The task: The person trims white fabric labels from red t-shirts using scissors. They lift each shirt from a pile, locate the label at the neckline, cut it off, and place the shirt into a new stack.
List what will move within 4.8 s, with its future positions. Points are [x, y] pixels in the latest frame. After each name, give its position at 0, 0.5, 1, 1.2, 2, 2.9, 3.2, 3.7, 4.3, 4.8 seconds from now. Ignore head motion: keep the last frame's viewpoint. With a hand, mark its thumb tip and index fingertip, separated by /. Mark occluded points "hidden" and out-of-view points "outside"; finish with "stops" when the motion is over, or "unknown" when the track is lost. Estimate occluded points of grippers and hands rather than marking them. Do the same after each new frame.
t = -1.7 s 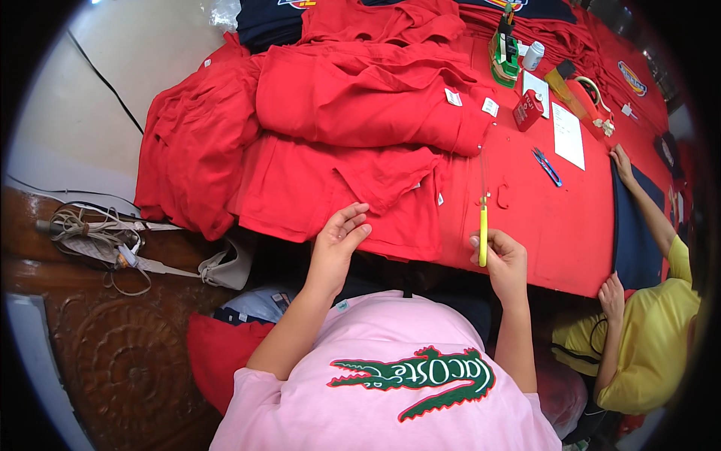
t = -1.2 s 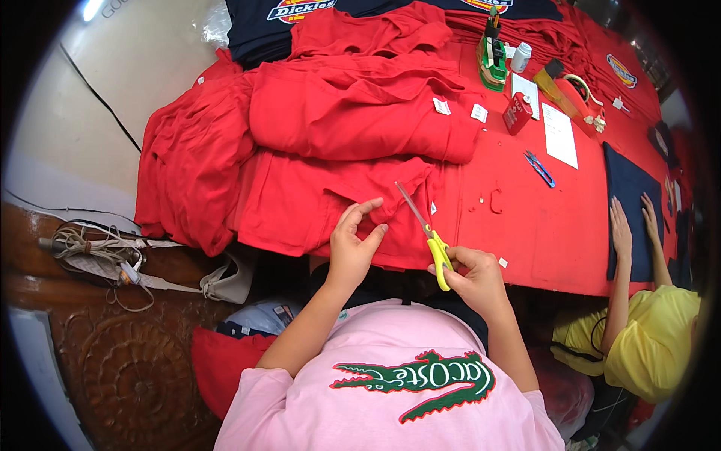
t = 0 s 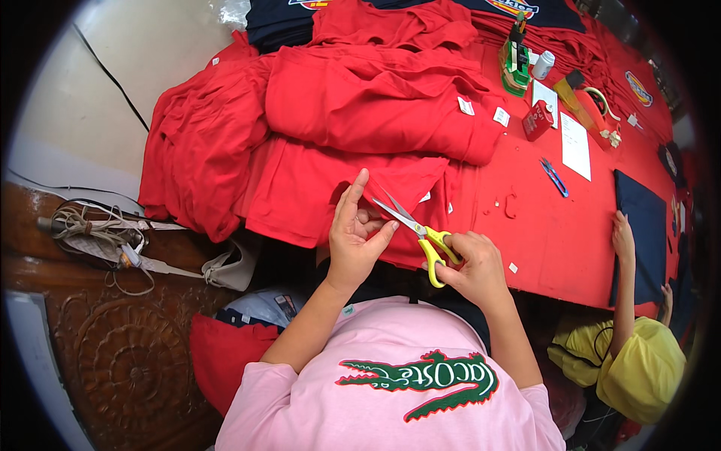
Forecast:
yellow-handled scissors: [422, 232] [420, 230] [419, 232] [414, 228] [429, 189] [366, 225] [360, 230] [349, 229] stops
red t-shirt: [344, 194] [346, 193] [345, 193] [343, 193] [322, 190] [314, 191] [313, 194] stops
left hand: [392, 225]/[360, 171] [391, 219]/[362, 173] [380, 219]/[353, 180] [388, 222]/[355, 179] [402, 245]/[395, 219] [322, 242]/[302, 225] [317, 239]/[288, 216] [316, 238]/[279, 212] [310, 235]/[276, 212] [306, 234]/[272, 213]
right hand: [433, 265]/[449, 250] [432, 262]/[445, 251] [432, 265]/[442, 255] [426, 259]/[439, 248] [411, 227]/[423, 219] [388, 249]/[396, 229] [383, 253]/[388, 230] [373, 249]/[376, 229] [368, 251]/[377, 231] [373, 244]/[375, 228]

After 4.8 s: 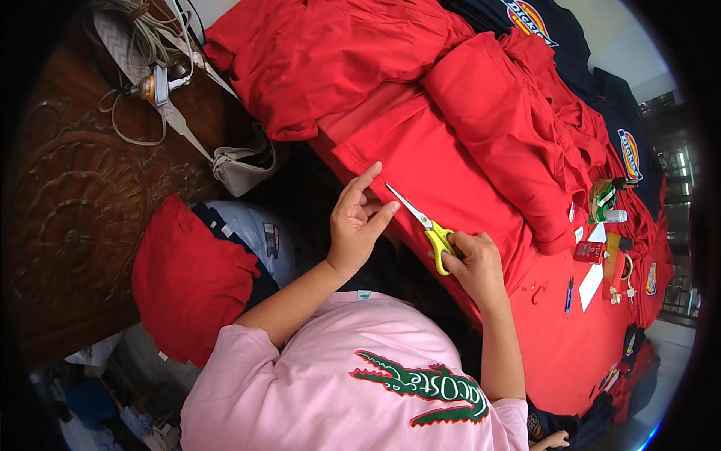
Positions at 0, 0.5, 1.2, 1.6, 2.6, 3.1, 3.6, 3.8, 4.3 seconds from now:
yellow-handled scissors: [429, 225] [419, 215] [457, 246] [449, 247] [439, 240] [439, 236] [450, 253] [468, 252] [417, 201]
left hand: [394, 207]/[375, 160] [391, 204]/[368, 154] [405, 225]/[406, 202] [415, 225]/[409, 186] [405, 218]/[397, 177] [405, 218]/[393, 173] [405, 223]/[393, 177] [377, 201]/[369, 175] [389, 184]/[369, 135]
right hand: [442, 256]/[452, 244] [431, 246]/[445, 236] [458, 278]/[475, 269] [454, 275]/[472, 264] [452, 271]/[464, 258] [451, 266]/[462, 257] [451, 281]/[475, 261] [460, 282]/[480, 272] [425, 236]/[444, 229]

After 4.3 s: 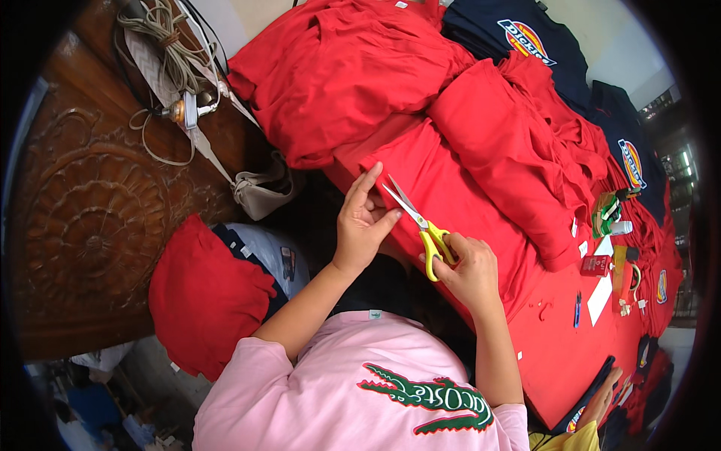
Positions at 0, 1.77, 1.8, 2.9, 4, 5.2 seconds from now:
yellow-handled scissors: [425, 224] [412, 207] [412, 207] [437, 211] [435, 207] [435, 203]
left hand: [399, 209]/[380, 163] [390, 196]/[365, 154] [389, 196]/[364, 154] [405, 187]/[383, 149] [412, 197]/[374, 147] [422, 213]/[382, 151]
right hand: [433, 257]/[450, 250] [419, 237]/[438, 233] [419, 237]/[438, 232] [442, 243]/[458, 234] [443, 238]/[458, 227] [444, 234]/[456, 227]

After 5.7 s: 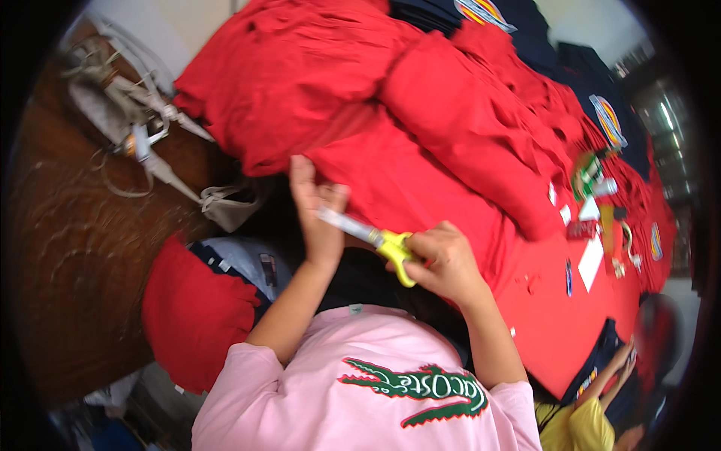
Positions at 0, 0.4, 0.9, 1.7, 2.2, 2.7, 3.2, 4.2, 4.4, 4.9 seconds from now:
yellow-handled scissors: [379, 239] [560, 298] [528, 304] [571, 147] [536, 263] [544, 245] [539, 314] [500, 280] [489, 289] [481, 285]
red t-shirt: [411, 186] [414, 206] [420, 216] [477, 129] stops
left hand: [339, 189]/[295, 157] [302, 172]/[308, 139] [253, 155]/[266, 141] [450, 59]/[447, 42] [416, 178]/[425, 160] [395, 251]/[400, 246] [418, 259]/[418, 252] [469, 266]/[469, 246] [463, 263]/[466, 239] [465, 265]/[474, 215]
right hand: [407, 264]/[414, 252] [527, 298]/[536, 301] [496, 318]/[507, 316] [548, 146]/[557, 155] [513, 263]/[518, 269] [507, 252]/[519, 246] [517, 325]/[513, 327] [490, 311]/[500, 308] [484, 318]/[497, 313] [480, 313]/[495, 300]

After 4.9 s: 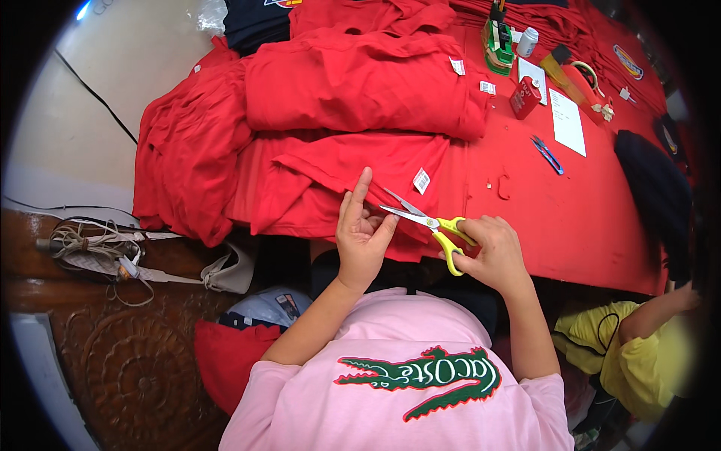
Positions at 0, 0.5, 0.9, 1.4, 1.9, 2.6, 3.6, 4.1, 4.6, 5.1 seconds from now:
yellow-handled scissors: [435, 224] [431, 220] [430, 221] [426, 216] [471, 178] [390, 210] [379, 206] [375, 207] [377, 204] [359, 201]
red t-shirt: [349, 184] [349, 185] [350, 184] [348, 184] [340, 189] [333, 187] [329, 184] [327, 184] stops
left hand: [395, 216]/[364, 169] [399, 217]/[365, 164] [387, 208]/[355, 165] [394, 214]/[357, 166] [380, 237]/[374, 215] [352, 213]/[322, 178] [348, 210]/[308, 176] [340, 206]/[307, 177] [327, 202]/[300, 178] [327, 204]/[293, 179]
right hand: [451, 252]/[462, 231] [445, 251]/[457, 233] [447, 248]/[455, 235] [442, 243]/[452, 233] [464, 217]/[474, 215] [410, 235]/[420, 218] [393, 234]/[416, 223] [388, 236]/[408, 223] [398, 232]/[408, 222] [374, 229]/[392, 214]

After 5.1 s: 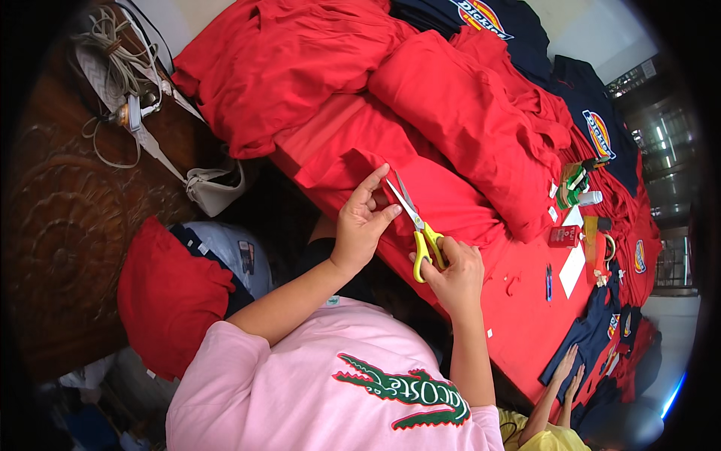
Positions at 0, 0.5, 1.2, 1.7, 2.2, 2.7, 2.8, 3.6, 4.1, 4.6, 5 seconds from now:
yellow-handled scissors: [420, 225] [432, 230] [453, 257] [439, 247] [447, 249] [474, 227] [480, 245] [426, 241] [522, 263] [462, 254] [521, 314]
red t-shirt: [408, 192] [410, 196] [419, 194] [419, 194] [418, 195] [391, 192] [398, 199] [389, 185] [394, 195] [400, 194] [389, 194]
left hand: [397, 210]/[384, 165] [392, 205]/[381, 163] [419, 225]/[424, 181] [418, 230]/[420, 176] [415, 220]/[411, 176] [417, 253]/[406, 213] [364, 220]/[360, 193] [327, 182]/[300, 153] [297, 175]/[302, 152] [285, 115]/[287, 122] [268, 138]/[270, 148]
right hand: [417, 257]/[439, 255] [421, 259]/[439, 265] [448, 287]/[465, 282] [438, 276]/[459, 276] [439, 278]/[457, 276] [441, 254]/[451, 256] [452, 271]/[461, 272] [425, 275]/[437, 268] [492, 277]/[508, 273] [456, 281]/[472, 270] [496, 322]/[505, 323]

